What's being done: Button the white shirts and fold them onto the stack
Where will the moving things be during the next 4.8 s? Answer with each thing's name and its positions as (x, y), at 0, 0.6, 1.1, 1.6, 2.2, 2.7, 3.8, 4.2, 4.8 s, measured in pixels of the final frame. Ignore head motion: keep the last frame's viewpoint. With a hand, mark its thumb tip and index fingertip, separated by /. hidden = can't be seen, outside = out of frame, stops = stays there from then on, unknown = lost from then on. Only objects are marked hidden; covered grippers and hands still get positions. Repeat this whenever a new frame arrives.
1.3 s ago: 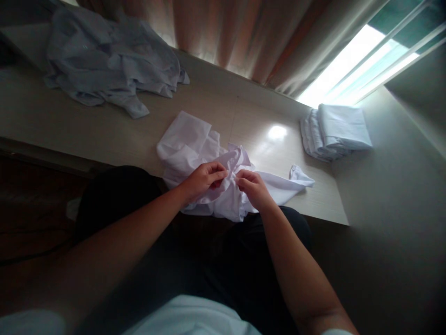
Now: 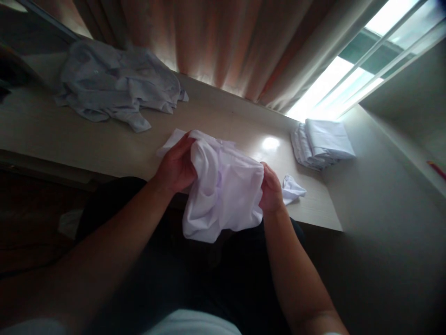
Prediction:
white button-up shirt: (223, 186) (224, 190) (223, 192) stops
left hand: (197, 143)/(199, 143) (223, 177)/(218, 175) (226, 182)/(225, 179) (220, 182)/(216, 180) (228, 190)/(225, 187) (229, 186)/(223, 188) (223, 180)/(220, 184) stops
right hand: (259, 169)/(256, 176) (239, 173)/(238, 177) (228, 183)/(229, 184) (226, 184)/(230, 185) (227, 181)/(231, 185) (225, 184)/(227, 184) (226, 184)/(226, 184) stops

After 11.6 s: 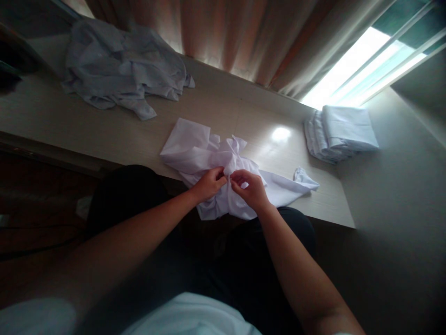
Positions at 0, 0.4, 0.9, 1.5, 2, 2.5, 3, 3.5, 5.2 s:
white button-up shirt: (226, 190) (227, 191) (226, 191) (227, 190) (228, 190) (228, 190) (228, 189) (229, 187) (233, 175)
left hand: (228, 179)/(230, 178) (229, 181)/(231, 179) (230, 178)/(230, 181) (231, 177)/(231, 180) (234, 177)/(232, 180) (234, 173)/(228, 178) (234, 173)/(227, 178) (230, 164)/(224, 172) unknown
right hand: (233, 183)/(230, 180) (231, 185)/(230, 182) (231, 185)/(232, 182) (234, 184)/(233, 180) (236, 183)/(235, 179) (233, 181)/(238, 190) (235, 180)/(242, 189) (238, 177)/(242, 186) (303, 155)/(295, 160)

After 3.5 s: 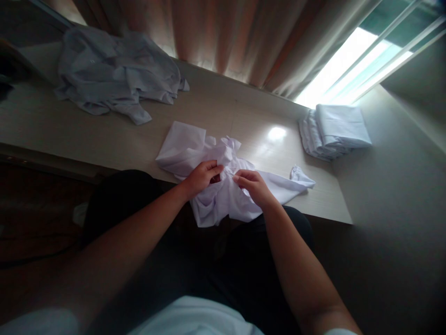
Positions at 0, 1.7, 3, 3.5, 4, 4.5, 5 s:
white button-up shirt: (226, 189) (228, 177) (224, 192) (222, 192) (222, 193) (225, 193) (227, 191)
right hand: (234, 179)/(238, 187) (296, 155)/(289, 161) (230, 178)/(233, 172) (229, 179)/(229, 174) (231, 178)/(228, 176) (234, 174)/(231, 174) (236, 177)/(230, 176)

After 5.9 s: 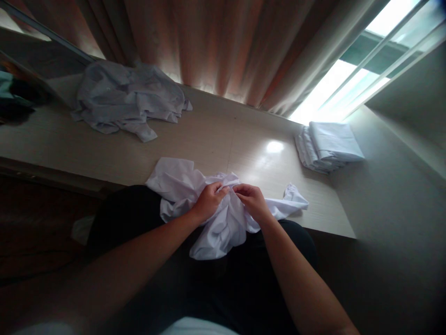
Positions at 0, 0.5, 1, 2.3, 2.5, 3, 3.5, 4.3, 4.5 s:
left hand: (230, 187)/(225, 196) (230, 187)/(225, 196) (230, 189)/(223, 198) (232, 190)/(232, 196) (232, 189)/(231, 196) (230, 190)/(229, 196) (233, 191)/(235, 195) (236, 194)/(236, 194) (235, 194)/(235, 194)

